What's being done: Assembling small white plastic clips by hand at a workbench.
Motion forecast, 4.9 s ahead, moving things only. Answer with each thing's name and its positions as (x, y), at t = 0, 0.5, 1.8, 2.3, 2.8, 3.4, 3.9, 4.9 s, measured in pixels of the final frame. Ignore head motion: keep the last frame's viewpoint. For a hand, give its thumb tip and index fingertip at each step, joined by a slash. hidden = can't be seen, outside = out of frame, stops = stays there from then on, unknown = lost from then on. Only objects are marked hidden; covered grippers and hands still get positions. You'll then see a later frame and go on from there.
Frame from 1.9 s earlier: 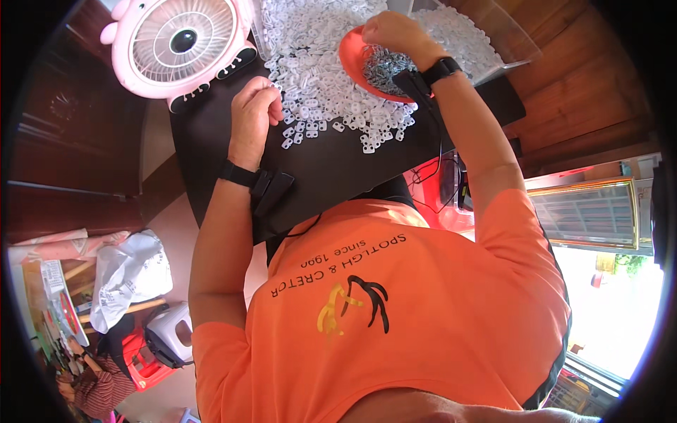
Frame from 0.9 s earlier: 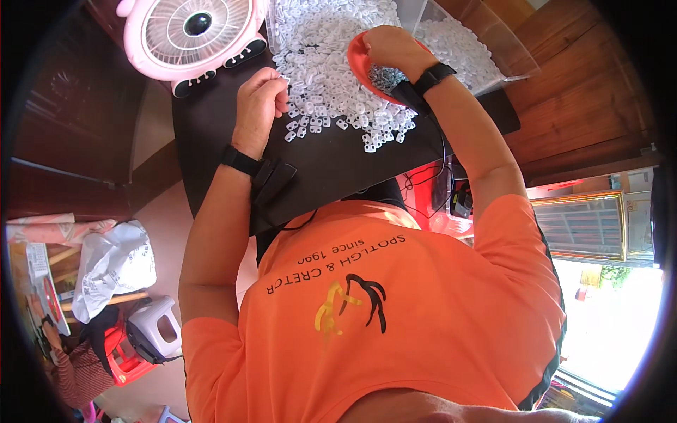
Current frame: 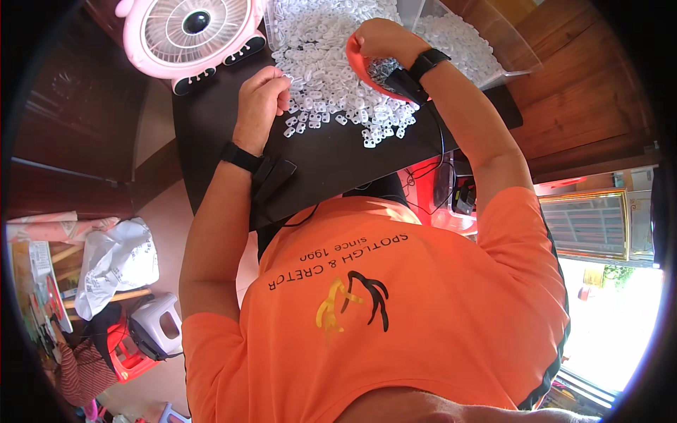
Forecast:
white plastic clip plate: (289, 76) (288, 74) (298, 81) (291, 75) (256, 71) (264, 75) (282, 75) (285, 76)
small metal pin: hidden (324, 46) (294, 75) (274, 69) (256, 65) (264, 69) hidden hidden
left hand: (286, 78)/(288, 86) (283, 76)/(289, 83) (296, 81)/(296, 93) (295, 82)/(296, 91) (256, 72)/(261, 78) (263, 75)/(268, 81) (279, 76)/(284, 85) (278, 77)/(286, 83)
right hand: (366, 46)/(366, 43) (331, 44)/(325, 44) (296, 71)/(299, 79) (294, 76)/(300, 78) (299, 95)/(295, 91) (310, 102)/(304, 94) (306, 69)/(299, 66) (300, 69)/(294, 69)

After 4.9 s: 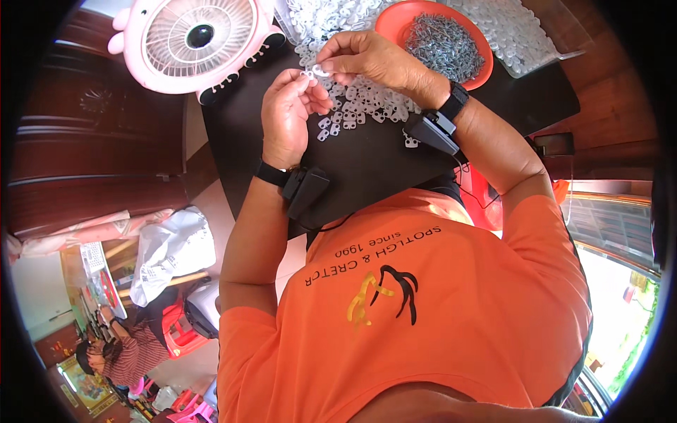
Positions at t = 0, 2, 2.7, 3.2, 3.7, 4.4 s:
left hand: (301, 78)/(311, 82) (311, 77)/(325, 83) (307, 77)/(325, 84) (285, 76)/(302, 81) (276, 72)/(286, 67) (286, 66)/(302, 64)
right hand: (324, 65)/(318, 65) (323, 88)/(311, 70) (321, 90)/(315, 80) outside (350, 32)/(346, 25) (340, 96)/(331, 84)

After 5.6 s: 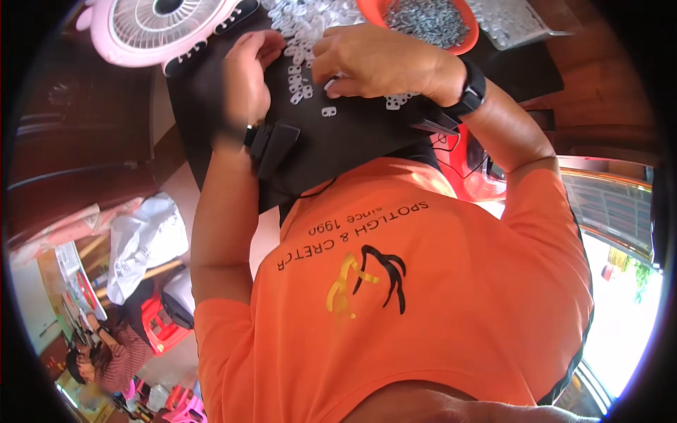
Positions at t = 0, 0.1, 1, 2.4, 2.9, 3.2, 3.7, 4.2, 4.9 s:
white plastic clip plate: (329, 111) (326, 111) (286, 38) (294, 38) (293, 32) (289, 33) stops
left hand: (258, 36)/(275, 36) (258, 35)/(276, 34) (291, 39)/(308, 41) (292, 40)/(302, 47) (293, 36)/(303, 44) (289, 35)/(299, 42) stops
right hand: (335, 92)/(327, 80) (336, 104)/(329, 93) (296, 34)/(294, 31) outside outside outside/(303, 0) (288, 23)/(287, 32) stops

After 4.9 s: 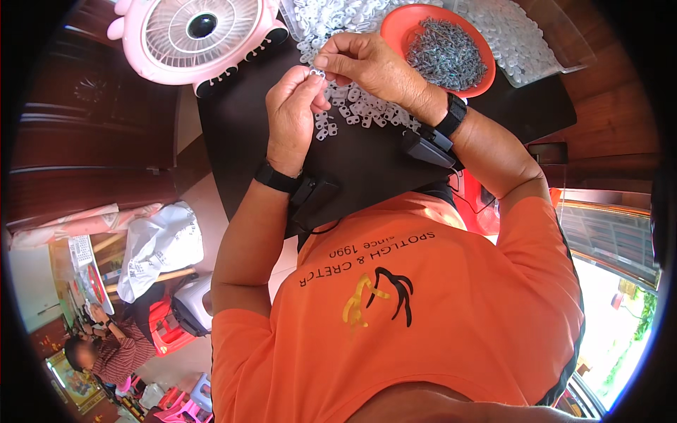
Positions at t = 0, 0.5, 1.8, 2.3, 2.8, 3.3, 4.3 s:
white plastic clip plate: (317, 73) hidden (293, 69) (295, 70) (297, 71) (299, 72) (314, 81)
small metal pin: (315, 68) hidden (294, 63) hidden hidden hidden hidden
left hand: (316, 74)/(327, 82) (317, 76)/(325, 87) (291, 70)/(301, 79) (296, 72)/(308, 78) (297, 74)/(311, 75) (286, 71)/(305, 77) (308, 76)/(320, 90)
right hand: (317, 63)/(318, 69) (320, 70)/(320, 75) (350, 91)/(352, 83) (336, 81)/(307, 69) (334, 90)/(304, 73) (330, 87)/(309, 79) (324, 78)/(320, 74)

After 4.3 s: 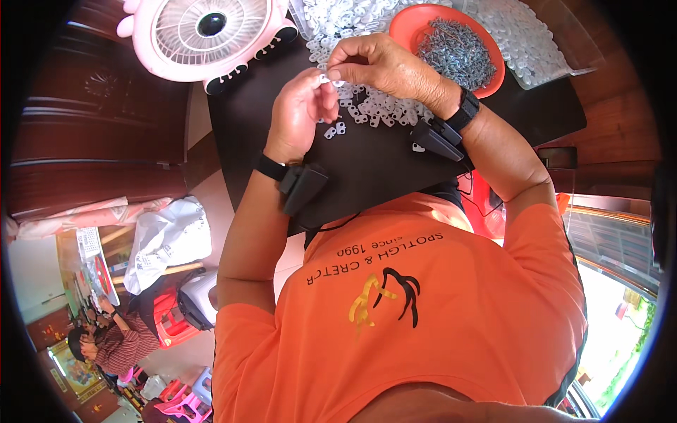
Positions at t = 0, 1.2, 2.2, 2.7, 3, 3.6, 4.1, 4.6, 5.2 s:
white plastic clip cover: (336, 82) (324, 66) (326, 62) (326, 62) (326, 62) (329, 63) (327, 64) (322, 70) (324, 73)
right hand: (333, 76)/(329, 72) (333, 61)/(324, 59) (333, 61)/(327, 57) (333, 60)/(328, 56) (333, 61)/(328, 57) (335, 58)/(329, 57) (335, 58)/(328, 57) (332, 70)/(325, 64) (328, 86)/(325, 69)

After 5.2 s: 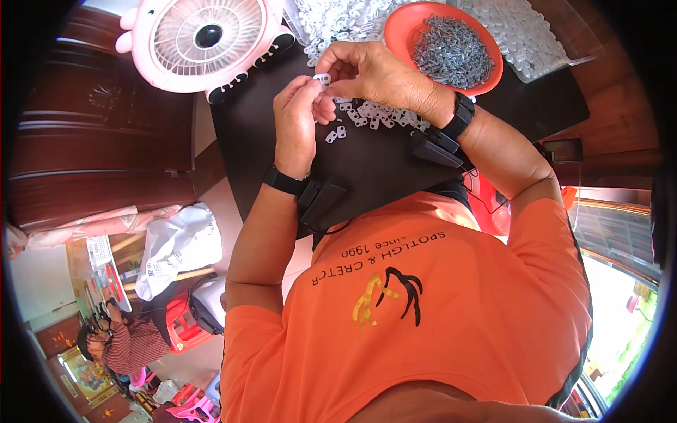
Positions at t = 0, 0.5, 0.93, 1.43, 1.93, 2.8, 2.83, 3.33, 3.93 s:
white plastic clip plate: (322, 82) (322, 84) (325, 85) (328, 85) (329, 82) (343, 18) (343, 18) hidden hidden
white plastic clip cover: (323, 78) (323, 81) (326, 83) (329, 83) (331, 80) (343, 17) (343, 17) hidden hidden
left hand: (314, 81)/(327, 85) (308, 79)/(323, 85) (312, 78)/(324, 91) (316, 79)/(326, 94) (319, 76)/(328, 90) (305, 78)/(322, 92) (304, 78)/(321, 92) stops
right hand: (327, 91)/(323, 75) (328, 94)/(318, 74) (329, 98)/(319, 81) (330, 95)/(324, 82) (331, 89)/(327, 80) (349, 33)/(344, 17) (376, 6)/outside outside (359, 70)/(351, 64)

